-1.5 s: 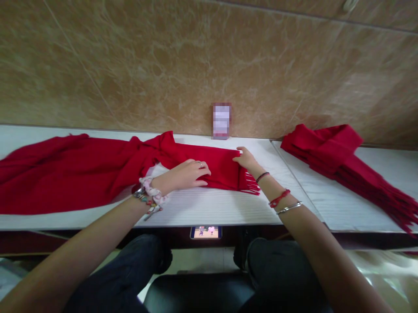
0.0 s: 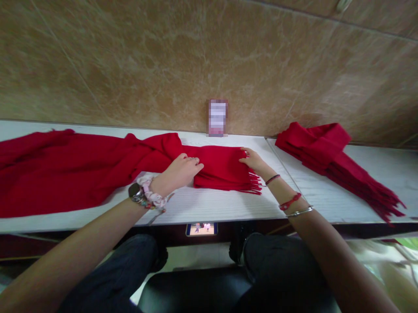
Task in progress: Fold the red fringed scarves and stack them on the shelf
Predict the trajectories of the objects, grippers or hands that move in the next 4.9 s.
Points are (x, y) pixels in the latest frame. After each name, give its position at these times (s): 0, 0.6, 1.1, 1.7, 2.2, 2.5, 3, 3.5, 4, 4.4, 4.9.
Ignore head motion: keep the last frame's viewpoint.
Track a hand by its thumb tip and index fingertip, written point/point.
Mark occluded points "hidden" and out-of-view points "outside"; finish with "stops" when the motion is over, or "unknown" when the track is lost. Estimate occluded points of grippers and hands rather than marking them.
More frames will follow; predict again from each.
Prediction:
long red fringed scarf: (131, 160) (134, 159) (134, 160) (133, 160) (131, 160) (134, 158) (132, 160) (131, 168) (134, 167) stops
left hand: (193, 169)/(198, 169) (192, 181)/(199, 178) (205, 186)/(208, 183) (199, 187)/(206, 186) (212, 148)/(214, 144) (210, 150)/(205, 154) (211, 170)/(214, 159) (213, 177)/(217, 168) (207, 170)/(213, 167) (217, 177)/(224, 179) (220, 174)/(222, 174)
right hand: (240, 160)/(238, 149) (239, 159)/(237, 149) (248, 174)/(245, 158) (247, 181)/(241, 164) (242, 152)/(244, 148) (244, 158)/(244, 152) (227, 165)/(225, 156) unknown

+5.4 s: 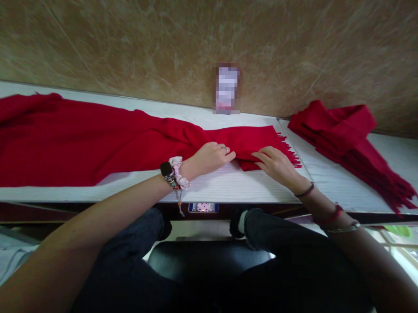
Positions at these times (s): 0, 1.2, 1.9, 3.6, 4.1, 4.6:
long red fringed scarf: (133, 142) (137, 145) (136, 146) (142, 141) (151, 141) (153, 143)
left hand: (227, 156)/(228, 156) (230, 168)/(239, 169) (247, 189)/(251, 175) (210, 157)/(217, 143) (167, 129)/(157, 112) (156, 131)/(154, 113)
right hand: (257, 160)/(250, 158) (265, 167)/(263, 172) (264, 166)/(260, 167) (257, 143)/(251, 136) (235, 139)/(236, 140) (234, 146)/(231, 142)

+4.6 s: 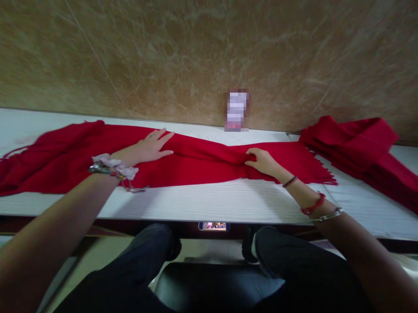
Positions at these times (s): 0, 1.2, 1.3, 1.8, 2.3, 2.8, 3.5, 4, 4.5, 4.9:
left hand: (173, 148)/(172, 133) (193, 163)/(203, 162) (191, 170)/(203, 168) (207, 182)/(217, 173) (220, 183)/(220, 178) (228, 178)/(236, 177) (230, 177)/(234, 178) (233, 184)/(241, 182) (235, 192)/(242, 182) (233, 192)/(242, 181)
right hand: (246, 162)/(243, 158) (254, 173)/(242, 172) (254, 176)/(242, 174) (251, 181)/(241, 177) (255, 180)/(247, 179) (270, 181)/(264, 182) (268, 177)/(263, 178) (266, 174)/(262, 178) (239, 148)/(237, 148) (248, 144)/(244, 143)

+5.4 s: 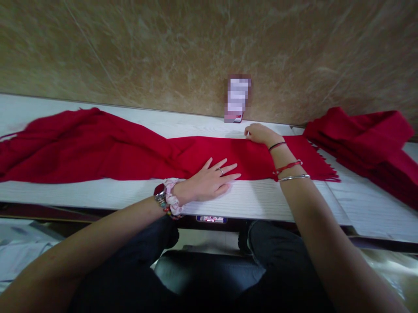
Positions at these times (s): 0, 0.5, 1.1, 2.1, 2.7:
left hand: (230, 186)/(240, 175) (229, 193)/(232, 175) (227, 191)/(230, 174) (201, 164)/(205, 151) (150, 144)/(168, 140)
right hand: (245, 136)/(243, 135) (225, 135)/(224, 131) (227, 150)/(223, 138) (225, 158)/(224, 142) (192, 182)/(185, 172)

